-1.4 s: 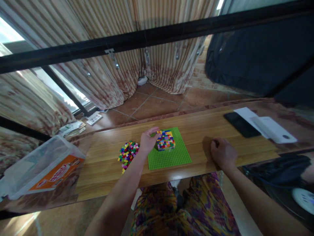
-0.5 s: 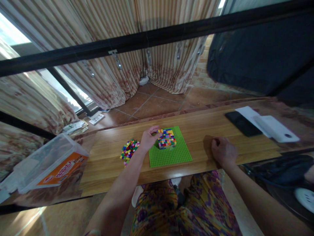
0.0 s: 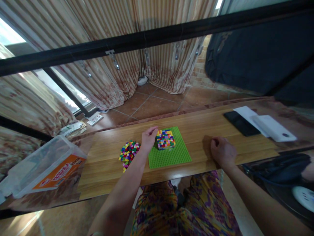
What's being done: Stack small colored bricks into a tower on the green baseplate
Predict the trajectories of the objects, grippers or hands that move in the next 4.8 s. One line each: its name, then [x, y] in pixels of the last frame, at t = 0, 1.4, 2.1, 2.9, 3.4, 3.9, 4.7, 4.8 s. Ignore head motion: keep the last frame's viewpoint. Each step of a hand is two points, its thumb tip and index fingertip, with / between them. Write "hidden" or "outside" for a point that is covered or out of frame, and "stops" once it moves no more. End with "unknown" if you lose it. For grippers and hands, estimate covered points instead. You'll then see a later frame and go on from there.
small red brick: hidden hidden [149, 136] [156, 133] stops
left hand: [158, 130]/[159, 128] [138, 152]/[140, 151] [149, 136]/[151, 136] [157, 135]/[159, 131] [161, 135]/[159, 131] stops

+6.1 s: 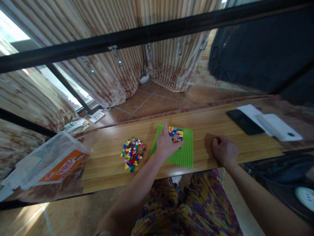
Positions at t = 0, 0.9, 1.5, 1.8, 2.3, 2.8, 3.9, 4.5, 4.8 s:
small purple brick: hidden hidden hidden hidden [162, 135] [172, 134] [171, 132] hidden hidden
left hand: [183, 143]/[169, 123] [167, 149]/[170, 128] [141, 149]/[145, 149] [142, 148]/[144, 149] [161, 135]/[165, 135] [173, 134]/[176, 135] [173, 131]/[174, 131] [173, 131]/[175, 132] [169, 130]/[173, 132]

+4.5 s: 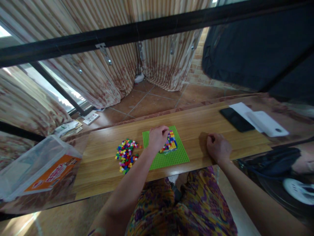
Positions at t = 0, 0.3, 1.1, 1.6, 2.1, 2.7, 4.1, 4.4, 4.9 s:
left hand: [168, 131]/[170, 132] [164, 131]/[168, 132] [169, 131]/[172, 133] [170, 132]/[174, 134] [174, 133]/[175, 135] [174, 133]/[175, 134] [165, 139]/[168, 140] [172, 136]/[174, 138] [172, 136]/[174, 137]

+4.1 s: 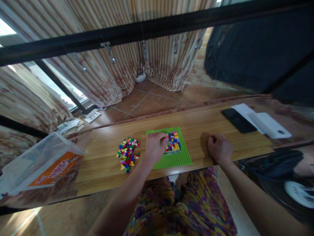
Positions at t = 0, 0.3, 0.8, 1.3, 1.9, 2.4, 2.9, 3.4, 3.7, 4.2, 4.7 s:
left hand: [167, 138]/[169, 140] [173, 136]/[175, 137] [173, 136]/[175, 136] [172, 133]/[172, 129] [174, 133]/[176, 134] [163, 133]/[166, 130] [131, 146]/[135, 144] [136, 145]/[138, 144] [137, 143]/[140, 145] [138, 146]/[140, 146] [138, 146]/[140, 145]

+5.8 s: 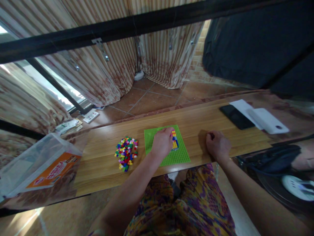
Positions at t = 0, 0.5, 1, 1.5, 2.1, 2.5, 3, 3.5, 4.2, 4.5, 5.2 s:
small orange brick: hidden hidden hidden hidden hidden hidden hidden hidden [169, 138] [175, 136] [175, 137]
left hand: [170, 136]/[175, 132] [170, 136]/[174, 129] [168, 134]/[172, 129] [170, 135]/[171, 127] [170, 134]/[174, 132] [171, 134]/[174, 130] [134, 145]/[136, 144] [134, 147]/[136, 147] [169, 139]/[174, 137] [174, 137]/[180, 135] [175, 137]/[176, 141]

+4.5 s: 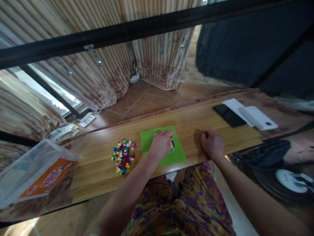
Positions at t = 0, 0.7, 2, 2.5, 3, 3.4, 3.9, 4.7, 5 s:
left hand: [170, 138]/[176, 135] [171, 138]/[172, 141] [169, 136]/[173, 134] [169, 136]/[173, 133] [170, 137]/[173, 134] [145, 138]/[149, 134] [130, 151]/[135, 150] [131, 151]/[134, 154] [137, 145]/[140, 147]

